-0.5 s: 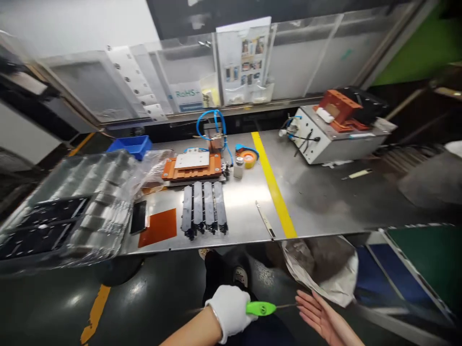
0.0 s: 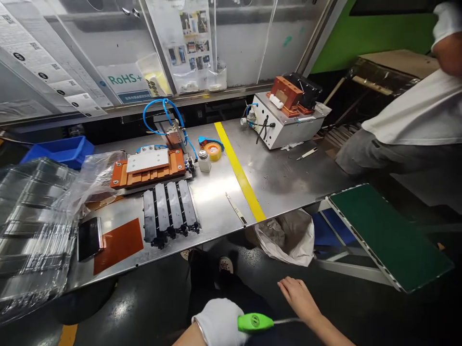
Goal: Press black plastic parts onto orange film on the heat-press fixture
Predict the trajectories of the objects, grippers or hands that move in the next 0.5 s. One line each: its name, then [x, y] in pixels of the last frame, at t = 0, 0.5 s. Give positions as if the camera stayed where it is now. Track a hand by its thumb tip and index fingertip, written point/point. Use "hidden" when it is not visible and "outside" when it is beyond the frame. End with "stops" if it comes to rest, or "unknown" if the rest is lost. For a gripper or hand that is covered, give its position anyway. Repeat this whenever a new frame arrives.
right hand: [276, 283]/[280, 288] [288, 263]/[282, 266]

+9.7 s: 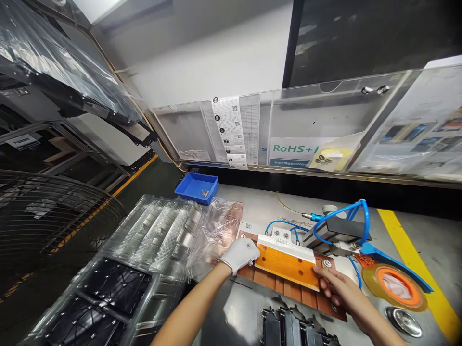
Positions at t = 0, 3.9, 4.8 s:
long black plastic part: [271, 331] [284, 257] [281, 254]
left hand: [261, 254]/[255, 257] [290, 282]/[292, 266] [257, 256]/[256, 254]
right hand: [310, 266]/[321, 283] [363, 345]/[349, 323] [325, 286]/[319, 281]

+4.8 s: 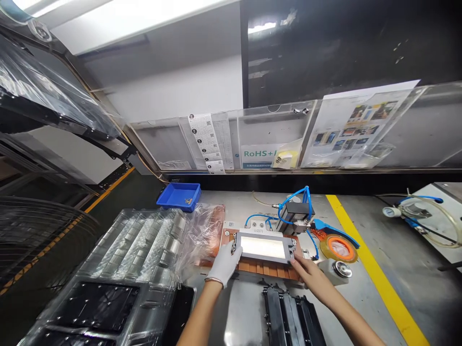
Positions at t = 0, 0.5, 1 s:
long black plastic part: [263, 247] [266, 293] [257, 321]
left hand: [239, 247]/[239, 247] [234, 287]/[229, 277] [215, 296]/[215, 281]
right hand: [293, 258]/[290, 258] [311, 314]/[298, 304] [292, 344]/[280, 314]

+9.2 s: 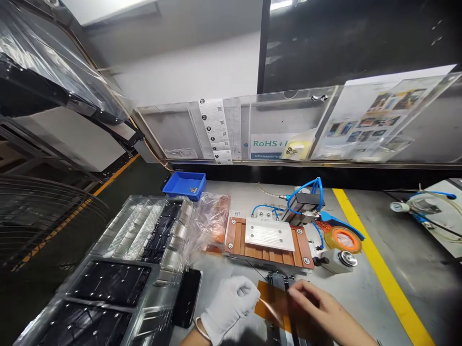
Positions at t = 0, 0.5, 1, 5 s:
long black plastic part: [279, 312] [279, 312] [279, 312] [271, 234]
orange film sheet: [274, 305] [278, 265] [271, 237] hidden
left hand: [256, 295]/[255, 302] [249, 256]/[246, 262] [246, 233]/[243, 234] [283, 259]/[283, 236]
right hand: [290, 291]/[291, 301] [303, 259]/[310, 279] [288, 233]/[298, 246] [326, 275]/[320, 265]

